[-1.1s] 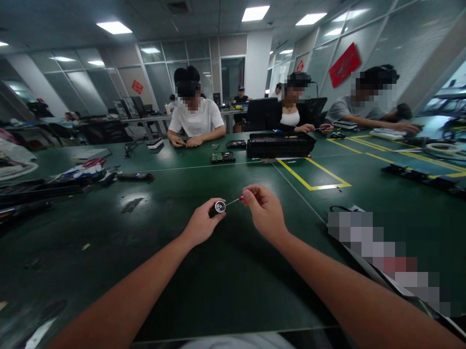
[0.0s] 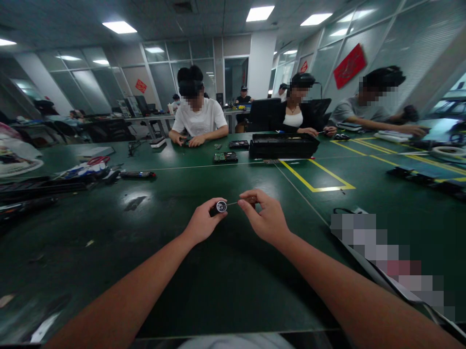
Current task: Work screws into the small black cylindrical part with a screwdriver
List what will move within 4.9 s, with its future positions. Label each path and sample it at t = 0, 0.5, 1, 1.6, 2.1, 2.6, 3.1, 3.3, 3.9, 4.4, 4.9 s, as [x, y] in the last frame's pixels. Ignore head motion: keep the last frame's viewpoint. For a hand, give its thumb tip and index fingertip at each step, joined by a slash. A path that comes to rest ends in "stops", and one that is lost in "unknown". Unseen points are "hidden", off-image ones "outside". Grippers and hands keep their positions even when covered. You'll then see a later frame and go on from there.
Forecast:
small screwdriver with red and amber handle: [245, 202] [244, 203] [243, 203] [240, 204] [241, 204] [241, 205] [241, 205] [241, 206] [248, 195] [251, 184] [252, 186]
black cylindrical part: [219, 207] [219, 207] [218, 207] [216, 206] [216, 206] [218, 207] [217, 206] [217, 207] [218, 206] [217, 201] [240, 217]
small round metal insert: [221, 207] [222, 206] [221, 206] [218, 205] [219, 204] [220, 206] [220, 205] [220, 206] [221, 204] [250, 220] [251, 220]
left hand: [225, 212]/[227, 202] [223, 212]/[226, 201] [223, 212]/[225, 200] [220, 210]/[222, 199] [221, 210]/[223, 199] [222, 212]/[224, 200] [221, 211]/[223, 199] [222, 212]/[224, 200] [223, 210]/[225, 198] [221, 205]/[221, 192] [250, 222]/[247, 218]
right hand: [241, 202]/[239, 198] [243, 196]/[238, 193] [243, 198]/[238, 191] [240, 199]/[235, 201] [238, 201]/[235, 196] [238, 201]/[237, 199] [237, 205]/[235, 196] [243, 199]/[237, 196] [257, 185]/[253, 190] [253, 187]/[252, 181] [255, 187]/[252, 183]

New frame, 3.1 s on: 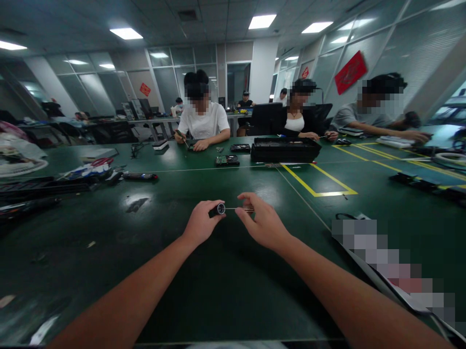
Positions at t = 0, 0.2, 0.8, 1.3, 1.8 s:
small screwdriver with red and amber handle: [242, 208] [243, 210] [250, 199] [253, 188] [254, 190]
black cylindrical part: [218, 209] [219, 211] [220, 209] [218, 204] [242, 221]
small round metal insert: [221, 208] [222, 210] [223, 207] [251, 224] [252, 224]
left hand: [222, 214]/[224, 202] [223, 215]/[226, 203] [224, 213]/[226, 201] [223, 209]/[223, 195] [252, 226]/[249, 222]
right hand: [239, 209]/[237, 199] [245, 203]/[239, 199] [259, 189]/[254, 194] [255, 191]/[254, 185] [257, 191]/[254, 187]

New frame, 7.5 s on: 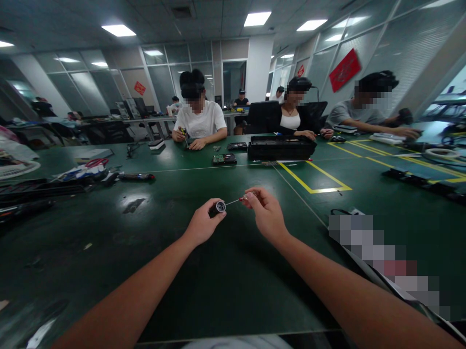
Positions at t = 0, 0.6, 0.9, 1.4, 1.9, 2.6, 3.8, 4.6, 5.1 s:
small screwdriver with red and amber handle: [242, 199] [243, 204] [242, 203] [242, 206] [241, 207] [241, 206] [248, 195] [253, 190] [252, 191]
black cylindrical part: [218, 208] [219, 210] [219, 210] [218, 210] [217, 210] [216, 208] [218, 208] [241, 224] [249, 221]
small round metal insert: [221, 207] [222, 209] [221, 209] [221, 209] [220, 209] [219, 206] [240, 221] [254, 226] hidden
left hand: [225, 213]/[225, 204] [224, 216]/[226, 203] [223, 215]/[225, 203] [223, 216]/[225, 203] [222, 215]/[223, 203] [222, 214]/[223, 201] [223, 213]/[224, 201] [255, 231]/[251, 226] [258, 231]/[256, 225]
right hand: [248, 193]/[245, 193] [238, 201]/[250, 212] [238, 205]/[239, 205] [243, 197]/[237, 199] [242, 198]/[235, 205] [242, 198]/[237, 197] [256, 186]/[252, 192] [258, 185]/[256, 186] [255, 186]/[253, 187]

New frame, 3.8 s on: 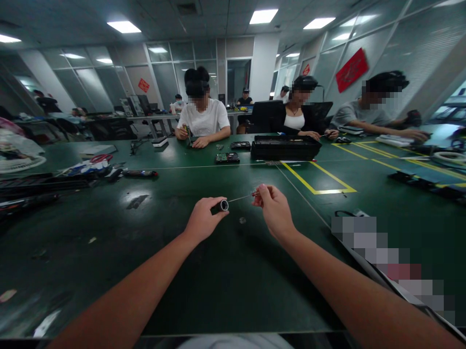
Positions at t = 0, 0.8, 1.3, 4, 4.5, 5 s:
black cylindrical part: [221, 207] [244, 223] [252, 221] hidden hidden hidden
small round metal insert: [242, 220] [257, 226] hidden hidden hidden hidden
left hand: [226, 212]/[227, 200] [258, 230]/[254, 225] [261, 230]/[259, 225] unknown

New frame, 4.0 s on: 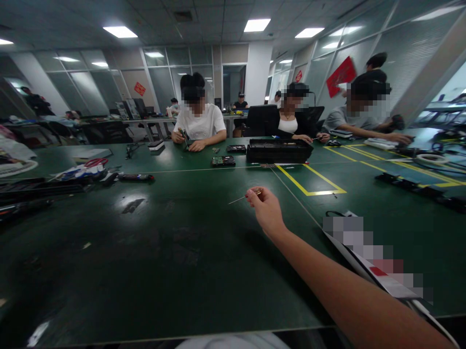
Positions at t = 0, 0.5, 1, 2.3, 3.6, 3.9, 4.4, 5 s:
small screwdriver with red and amber handle: [247, 196] [248, 194] [249, 192] [238, 202] [237, 208] stops
right hand: [248, 190]/[247, 193] [250, 188]/[247, 192] [249, 191]/[247, 188] [241, 198]/[239, 201] [236, 208]/[230, 198] [238, 203]/[233, 197] [238, 203]/[234, 204] [240, 201]/[235, 204]

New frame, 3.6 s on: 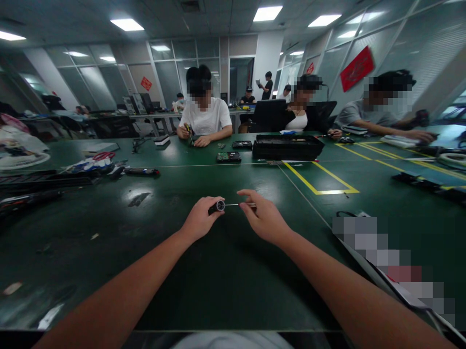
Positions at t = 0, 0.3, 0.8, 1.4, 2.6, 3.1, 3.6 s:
small screwdriver with red and amber handle: [242, 205] [242, 206] [242, 206] [242, 204] [246, 199] [249, 197] [253, 194]
black cylindrical part: [218, 207] [217, 207] [219, 208] [218, 207] [222, 210] [223, 211] [212, 197]
small round metal insert: [221, 206] [220, 206] [222, 207] [221, 206] [226, 209] [232, 211] [240, 213]
left hand: [222, 212]/[225, 201] [221, 211]/[225, 200] [222, 213]/[226, 202] [222, 212]/[225, 201] [227, 216]/[229, 203] [227, 217]/[230, 203] [221, 198]/[220, 193]
right hand: [242, 205]/[236, 194] [244, 200]/[238, 193] [244, 200]/[240, 200] [246, 198]/[241, 200] [251, 192]/[247, 197] [252, 192]/[249, 195] [257, 189]/[252, 192]

